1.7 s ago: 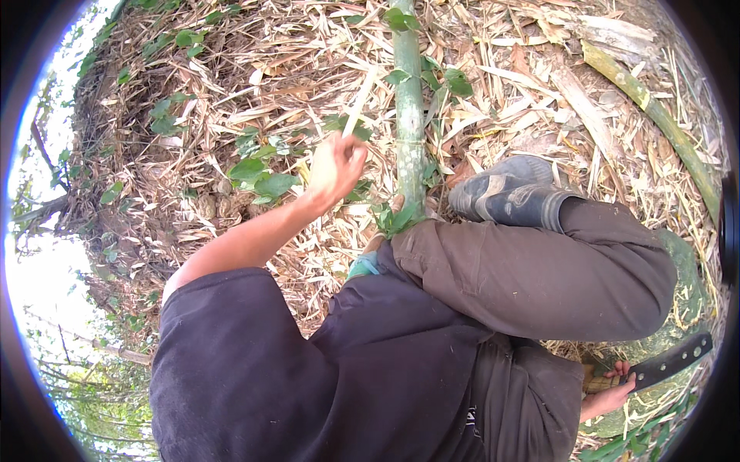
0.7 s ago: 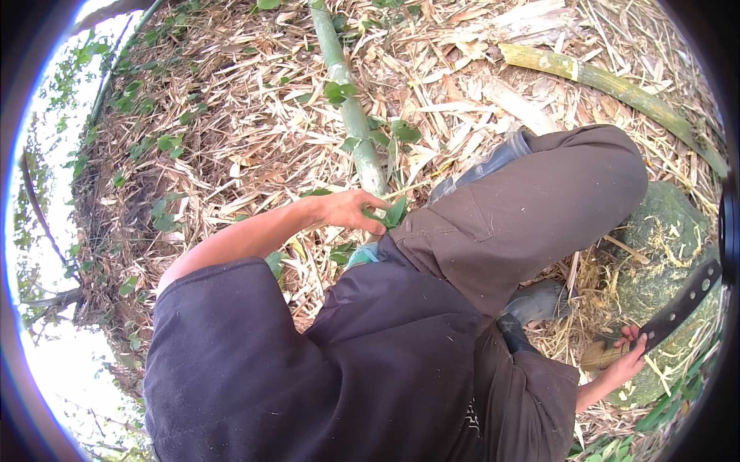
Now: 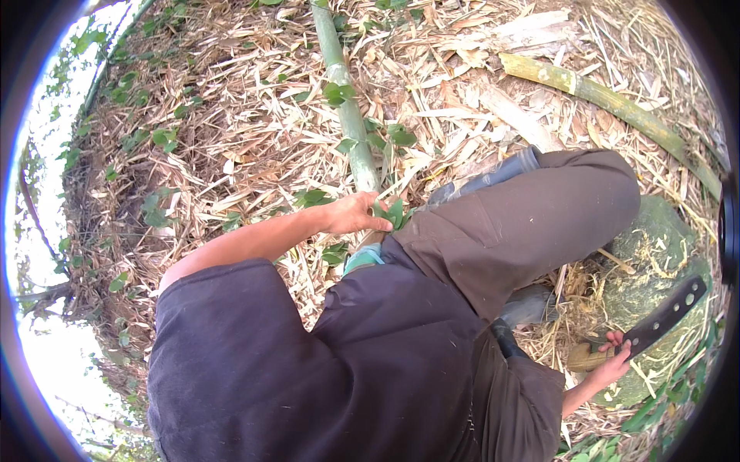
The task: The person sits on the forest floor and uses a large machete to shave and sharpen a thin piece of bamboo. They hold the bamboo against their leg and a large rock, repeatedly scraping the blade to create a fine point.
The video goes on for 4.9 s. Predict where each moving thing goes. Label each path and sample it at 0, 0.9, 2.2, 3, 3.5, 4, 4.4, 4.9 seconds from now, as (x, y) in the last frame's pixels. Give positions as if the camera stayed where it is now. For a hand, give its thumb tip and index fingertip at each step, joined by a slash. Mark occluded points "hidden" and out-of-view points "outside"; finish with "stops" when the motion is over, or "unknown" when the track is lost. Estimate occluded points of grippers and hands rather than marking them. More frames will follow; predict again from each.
machete with holes in the blade: (650, 328) (655, 338) (578, 283) (549, 225) stops
left hand: (389, 228)/(384, 218) (355, 256)/(343, 254) (344, 254)/(329, 261) (346, 253)/(334, 262) (346, 248)/(335, 256) (342, 246)/(332, 248) (334, 247)/(323, 248) (331, 248)/(319, 248)
right hand: (628, 342)/(621, 333) (637, 349)/(628, 341) (570, 312)/(588, 306) (346, 258)/(349, 256) (326, 202)/(327, 197) (338, 200)/(344, 195) (341, 194)/(347, 186) (343, 236)/(347, 230)

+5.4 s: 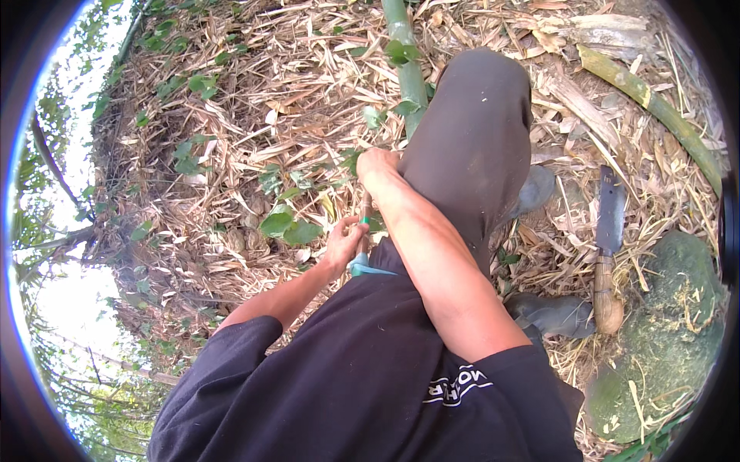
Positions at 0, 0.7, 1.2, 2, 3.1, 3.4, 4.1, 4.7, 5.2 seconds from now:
machete with holes in the blade: (608, 240) (608, 240) (636, 242) (647, 429) hidden hidden (646, 429) (646, 442) (668, 399)
thin bamboo strip: hidden hidden (674, 129) (683, 373) (659, 372) (668, 367) (671, 411) hidden hidden
left hand: (366, 225)/(361, 221) (386, 179)/(385, 183) (680, 124)/(691, 131) unknown
right hand: (365, 174)/(368, 168) (598, 217)/(601, 216) (612, 282)/(626, 278) (621, 409)/(620, 415) (631, 407)/(640, 418) (630, 395)/(644, 393) (628, 409)/(635, 407) (622, 422)/(626, 423) (619, 399)/(625, 402)

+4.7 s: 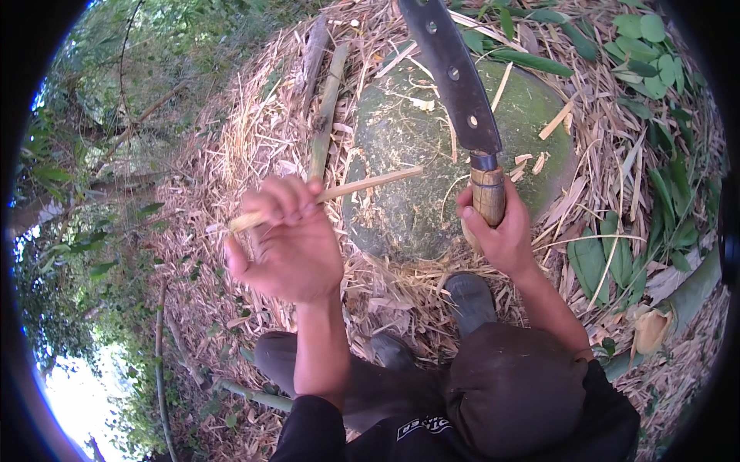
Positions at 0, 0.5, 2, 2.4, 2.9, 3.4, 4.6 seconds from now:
machete with holes in the blade: (465, 110) (418, 148) (456, 132) (411, 156) (410, 170) stops
thin bamboo strip: (326, 195) (313, 208) (291, 194) (327, 188) (304, 199) (299, 185) (292, 162)
left hand: (227, 239)/(273, 229) (247, 265)/(289, 239) (225, 220)/(291, 203) (217, 228)/(284, 215) (279, 206)/(329, 190) (286, 181)/(329, 195) (299, 148)/(330, 158)
right hand: (468, 208)/(474, 185) (461, 234)/(465, 213) (442, 219)/(445, 202) (434, 230)/(439, 213) (431, 223)/(437, 214) (442, 234)/(448, 225) (436, 221)/(436, 209)

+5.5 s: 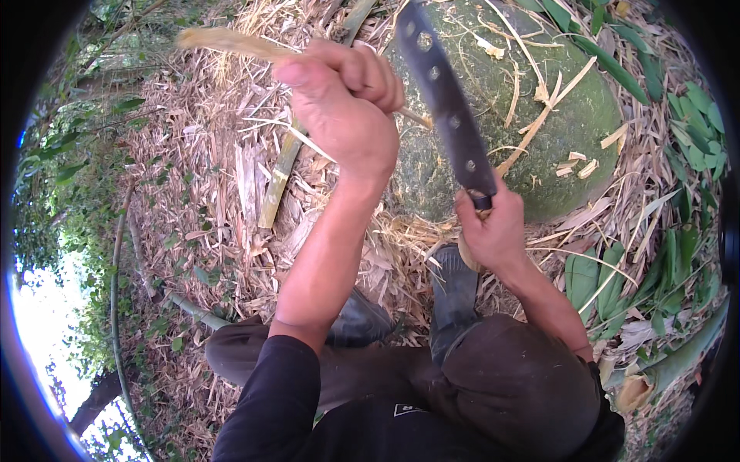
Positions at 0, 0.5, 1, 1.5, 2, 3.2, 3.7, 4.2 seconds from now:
machete with holes in the blade: (454, 125) (488, 118) (499, 118) (466, 115) (441, 115) (441, 137) (435, 120) (436, 111)
thin bamboo strip: (303, 62) (323, 58) (318, 82) (318, 84) (304, 97) (315, 111) (331, 111) (321, 108)
left hand: (263, 71)/(352, 81) (290, 64)/(369, 85) (271, 94)/(355, 103) (255, 100)/(346, 97) (237, 119)/(324, 104) (241, 123)/(320, 116) (274, 131)/(358, 118) (270, 135)/(356, 113)
right hand: (461, 194)/(468, 180) (476, 187)/(483, 173) (477, 189)/(481, 170) (470, 189)/(472, 178) (458, 184)/(464, 171) (454, 183)/(461, 161) (458, 182)/(465, 169) (458, 179)/(466, 163)

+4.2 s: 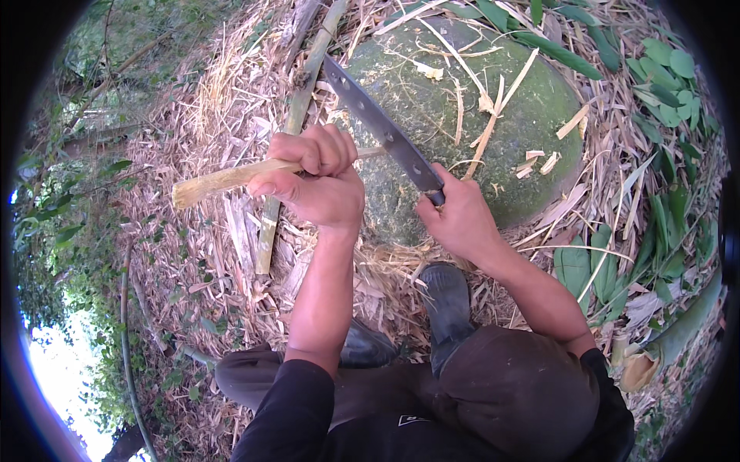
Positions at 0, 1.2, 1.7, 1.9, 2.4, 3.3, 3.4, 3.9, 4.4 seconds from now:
machete with holes in the blade: (393, 142) (392, 142) (383, 151) (389, 149) (396, 160) (393, 155) (390, 160) (395, 153) (402, 149)
thin bamboo strip: (277, 169) (315, 226) (326, 243) (335, 254) (336, 256) (327, 256) (325, 251) stops
left hand: (238, 200)/(310, 165) (358, 186)/(354, 176) (364, 195)/(359, 181) (370, 204)/(366, 190) (373, 203)/(369, 189) (373, 196)/(364, 184) (374, 192)/(365, 181) stops
right hand: (424, 202)/(430, 185) (422, 199)/(428, 185) (425, 209)/(428, 195) (431, 217)/(435, 201) (436, 217)/(439, 202) (435, 217)/(436, 197) stops

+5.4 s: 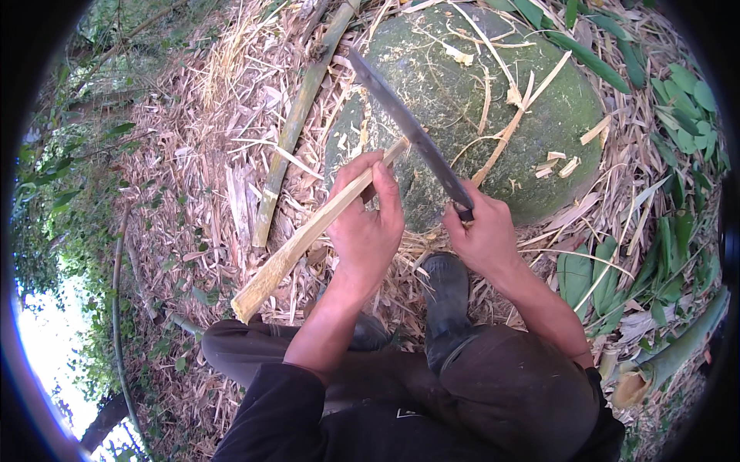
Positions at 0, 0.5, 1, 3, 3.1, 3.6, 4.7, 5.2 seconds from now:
machete with holes in the blade: (419, 139) (428, 125) (409, 145) (471, 133) (472, 132) (467, 127) (459, 122) (466, 141)
thin bamboo strip: (324, 219) (329, 217) (317, 209) (417, 257) (419, 258) (359, 246) (268, 122) (326, 187)
bunch of bamboo shavings: hidden hidden hidden (404, 239) (407, 239) (397, 222) hidden hidden
left hand: (385, 169)/(377, 154) (381, 168)/(373, 158) (380, 164)/(370, 157) (401, 251)/(411, 233) (402, 251)/(409, 234) (354, 231)/(346, 221) (279, 111)/(300, 89) (347, 171)/(351, 154)
right hand: (453, 212)/(452, 185) (450, 210)/(451, 182) (447, 209)/(447, 184) (471, 172)/(475, 171) (471, 172)/(475, 170) (471, 170)/(478, 172) (473, 185)/(475, 175) (482, 209)/(487, 178)

